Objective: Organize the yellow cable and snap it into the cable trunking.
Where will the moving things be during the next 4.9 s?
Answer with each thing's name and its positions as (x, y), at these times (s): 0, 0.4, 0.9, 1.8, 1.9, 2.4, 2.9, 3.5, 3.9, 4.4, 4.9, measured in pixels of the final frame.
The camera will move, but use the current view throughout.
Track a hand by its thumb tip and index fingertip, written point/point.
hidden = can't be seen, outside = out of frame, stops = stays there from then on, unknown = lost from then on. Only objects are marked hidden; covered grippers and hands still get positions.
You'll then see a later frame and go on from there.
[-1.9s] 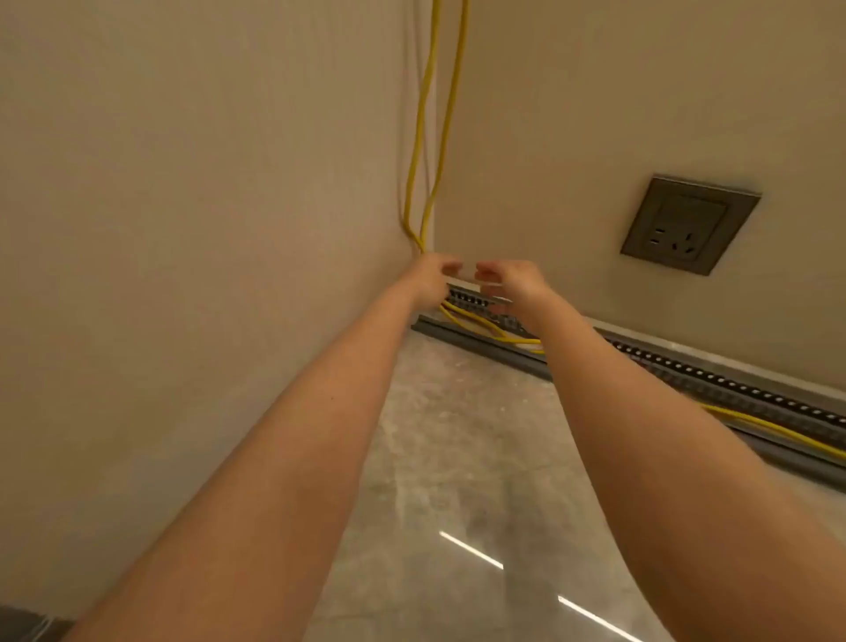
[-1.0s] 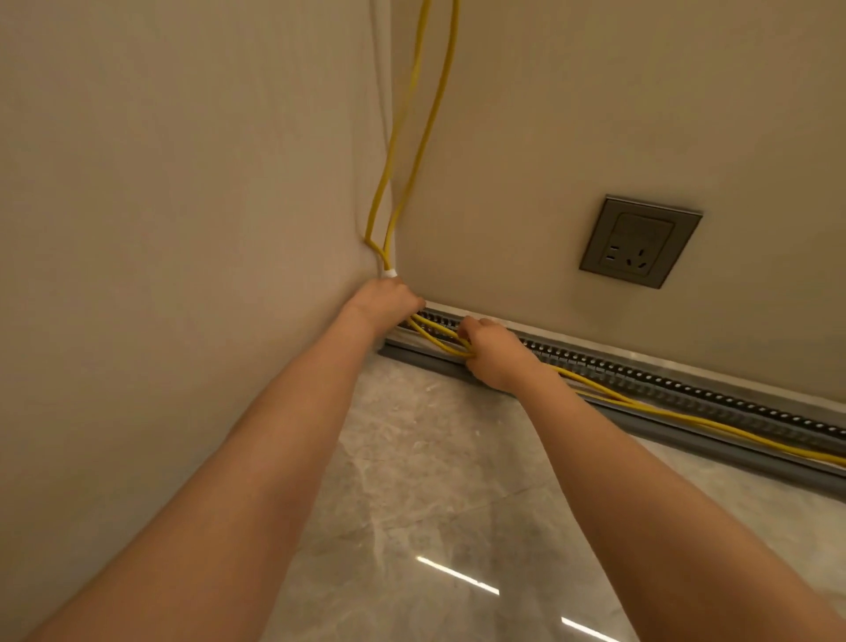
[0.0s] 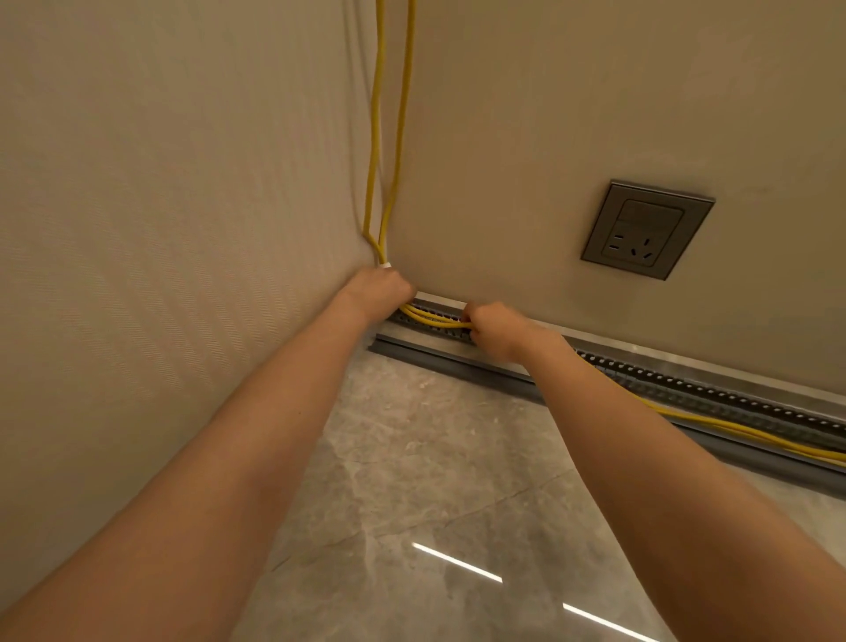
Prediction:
yellow cable: (444, 322) (445, 324) (453, 316) (456, 327) (457, 327) (483, 332) (569, 362) (513, 343) (534, 344) (530, 345) (653, 379)
left hand: (393, 285)/(402, 286) (397, 285)/(400, 286) (402, 292)/(415, 286) (404, 291)/(413, 297) (403, 289)/(411, 294) (402, 300)/(409, 294) (487, 329)/(475, 333) (476, 331)/(480, 328) (476, 327)/(482, 326) (472, 325)/(480, 323) (481, 325)/(483, 324)
right hand: (478, 328)/(471, 325) (482, 329)/(472, 327) (490, 317)/(470, 304) (478, 335)/(464, 319) (482, 337)/(467, 313) (507, 339)/(497, 333) (511, 337)/(502, 330) (543, 365)/(530, 334) (571, 347)/(563, 337) (572, 353)/(564, 333) (570, 365)/(563, 348)

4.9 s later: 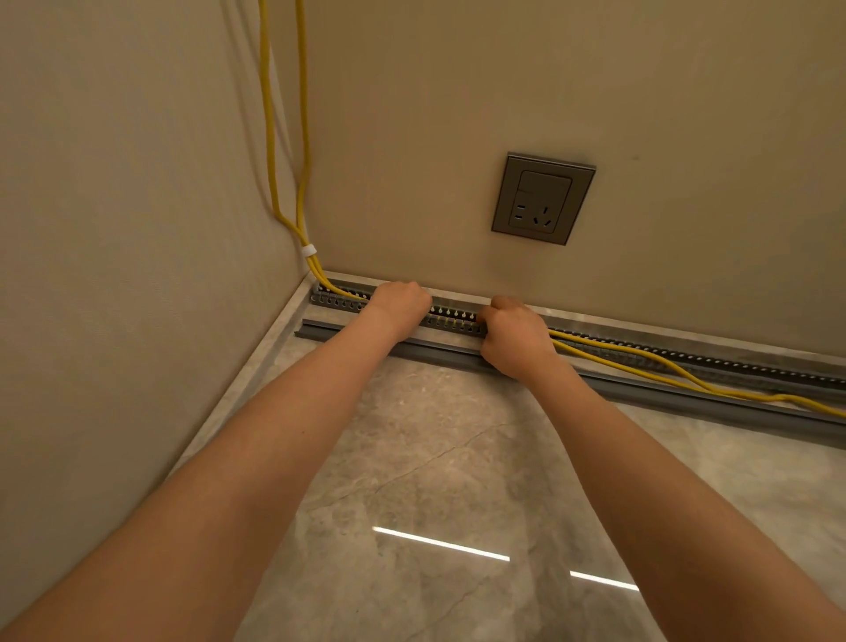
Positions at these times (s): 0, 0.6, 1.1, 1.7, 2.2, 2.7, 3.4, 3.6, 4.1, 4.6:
yellow cable: (560, 336) (555, 335) (513, 324) (538, 333) (535, 332) (649, 356) (610, 348) (612, 350) (735, 366) (671, 355)
left hand: (406, 302)/(410, 300) (430, 299)/(437, 293) (436, 306)/(441, 302) (503, 317)/(504, 314) (501, 327)/(503, 321) (574, 346)/(560, 339) (578, 347)/(574, 335) (584, 344)/(580, 334) (635, 361)/(627, 337) (625, 365)/(623, 352)
right hand: (490, 331)/(485, 317) (488, 333)/(481, 322) (558, 347)/(552, 322) (561, 345)/(559, 322) (571, 329)/(552, 328) (587, 358)/(568, 351) (649, 355)/(618, 340) (644, 366)/(622, 347) (666, 374)/(631, 350) (706, 358)/(692, 361)

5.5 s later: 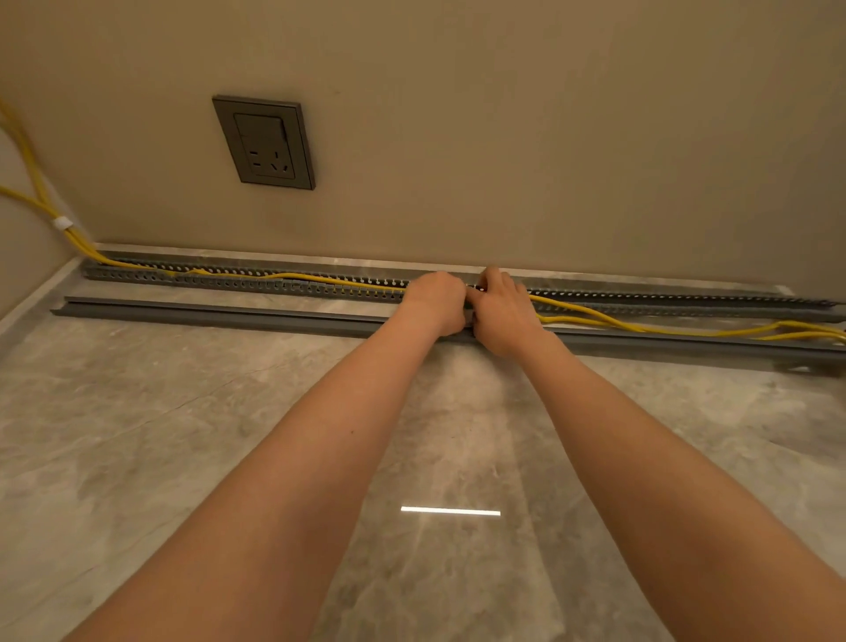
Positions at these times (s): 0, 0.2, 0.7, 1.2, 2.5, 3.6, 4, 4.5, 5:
yellow cable: (542, 302) (483, 293) (497, 287) (494, 292) (557, 298) (666, 299) (659, 298) (611, 301) (723, 307)
left hand: (450, 302)/(445, 294) (452, 309)/(448, 292) (456, 315)/(472, 277) (449, 309)/(468, 278) (528, 321)/(518, 300) (572, 326)/(551, 295) (593, 330)/(570, 300) (590, 334)/(567, 298) (623, 326)/(611, 300)
right hand: (477, 312)/(464, 286) (508, 306)/(502, 269) (540, 287)/(522, 274) (540, 305)/(516, 284) (594, 306)/(583, 285) (598, 313)/(580, 300) (597, 321)/(580, 307) (649, 313)/(636, 298) (657, 321)/(631, 313)

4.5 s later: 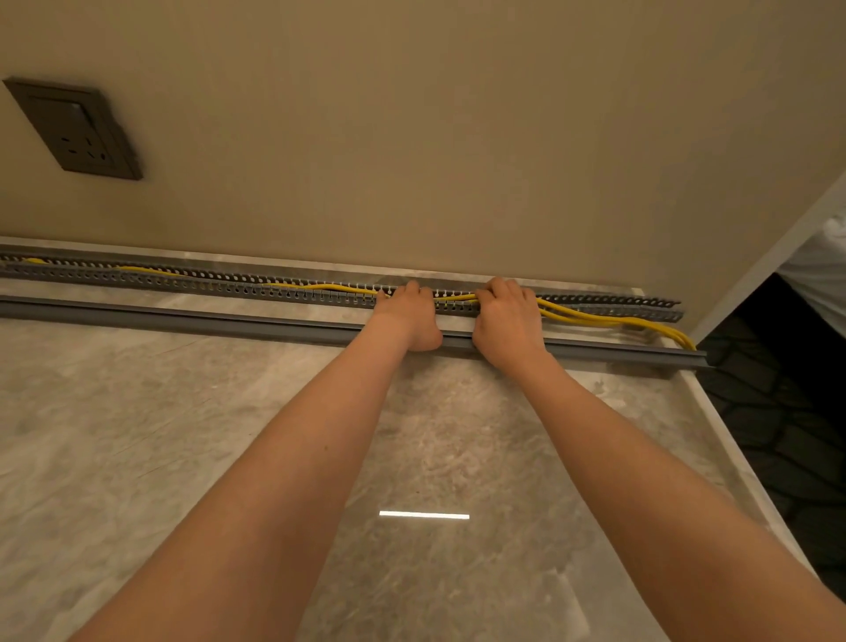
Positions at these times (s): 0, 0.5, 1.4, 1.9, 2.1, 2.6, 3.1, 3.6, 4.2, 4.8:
yellow cable: (456, 299) (558, 307) (523, 302) (522, 299) (522, 301) (550, 303) (548, 299) (574, 303) (578, 296) (592, 299)
left hand: (430, 331)/(420, 297) (461, 325)/(460, 299) (478, 317)/(471, 308) (481, 310)/(472, 302) (483, 315)/(472, 305) (534, 322)/(531, 310) (537, 330)/(534, 301) (542, 320)/(534, 300) (539, 324)/(534, 299) (577, 319)/(572, 298)
right hand: (488, 312)/(485, 297) (498, 320)/(482, 313) (560, 308)/(544, 289) (563, 295)/(546, 288) (564, 301)/(543, 289) (567, 300)/(552, 296) (569, 290)/(555, 289) (602, 311)/(588, 289) (620, 290)/(604, 283) (620, 296)/(600, 291)

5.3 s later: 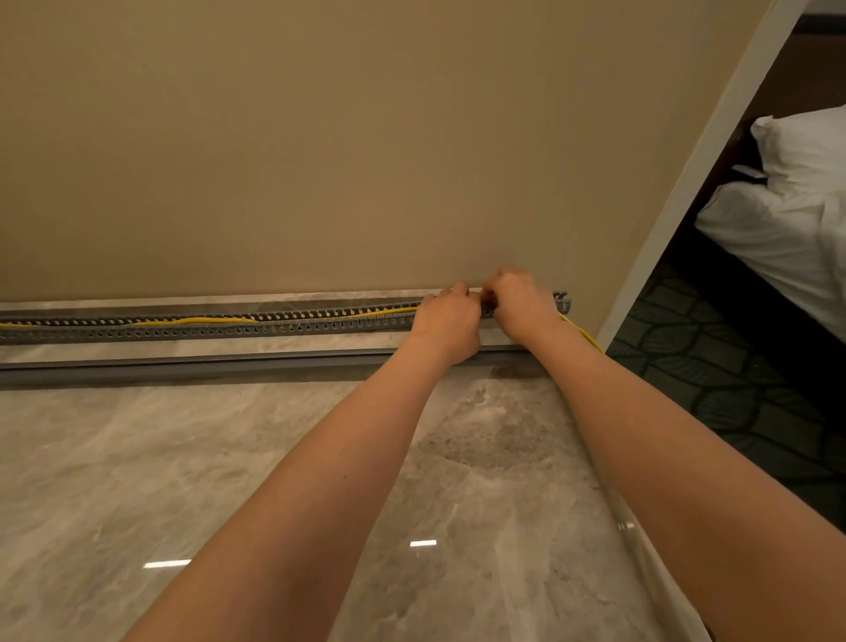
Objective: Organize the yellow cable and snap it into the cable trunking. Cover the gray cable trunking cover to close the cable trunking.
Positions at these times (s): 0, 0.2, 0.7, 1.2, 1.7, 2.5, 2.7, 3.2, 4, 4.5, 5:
yellow cable: (403, 310) (407, 310) (517, 299) (513, 294) (513, 295) (507, 298) (504, 301) (646, 523) stops
gray trunking cover: (238, 367) (238, 367) (238, 367) (238, 367) (238, 367) (238, 367) (238, 367) (238, 367) (315, 318) (323, 313) (304, 313)
left hand: (467, 321)/(470, 302) (471, 319)/(468, 303) (481, 321)/(475, 305) (478, 318)/(473, 308) (476, 322)/(471, 311) (475, 318)/(471, 306) (475, 313)/(475, 304) (506, 388)/(501, 324) (492, 286)/(493, 285) (486, 306)/(495, 278) (478, 305)/(473, 289)
right hand: (504, 296)/(487, 295) (501, 303)/(484, 296) (549, 312)/(558, 294) (561, 297)/(554, 283) (568, 290)/(552, 283) (557, 315)/(533, 283) (550, 317)/(525, 288) (589, 300)/(559, 285) (572, 300)/(590, 285) (558, 297)/(557, 280) (548, 311)/(552, 292)

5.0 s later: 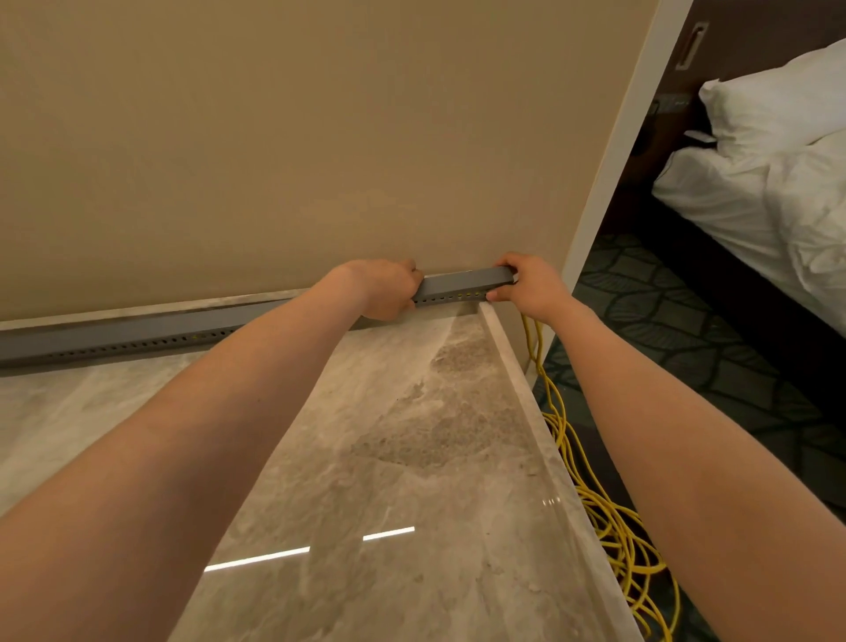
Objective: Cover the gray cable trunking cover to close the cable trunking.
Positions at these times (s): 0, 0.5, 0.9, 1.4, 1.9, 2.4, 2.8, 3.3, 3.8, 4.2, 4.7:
gray trunking cover: (225, 319) (221, 316) (218, 318) (222, 319) (249, 315) (274, 316) (259, 314) stops
gray slotted trunking channel: (205, 336) (205, 336) (205, 336) (205, 336) (205, 336) (205, 336) (205, 336) (205, 336) (279, 329) stops
left hand: (414, 295)/(411, 279) (407, 291)/(416, 273) (403, 290)/(411, 276) (397, 294)/(414, 266) (458, 284)/(445, 276) (465, 291)/(456, 274) (463, 292)/(457, 274) (463, 294)/(465, 276) (465, 291)/(451, 284) stops
right hand: (487, 295)/(492, 275) (454, 281)/(457, 276) (458, 285)/(461, 274) (472, 290)/(466, 278) (471, 301)/(464, 284) (485, 282)/(481, 277) (484, 282)/(478, 276) (497, 312)/(481, 288) (496, 312)/(496, 287) (502, 304)/(497, 284) (505, 306)/(495, 276)

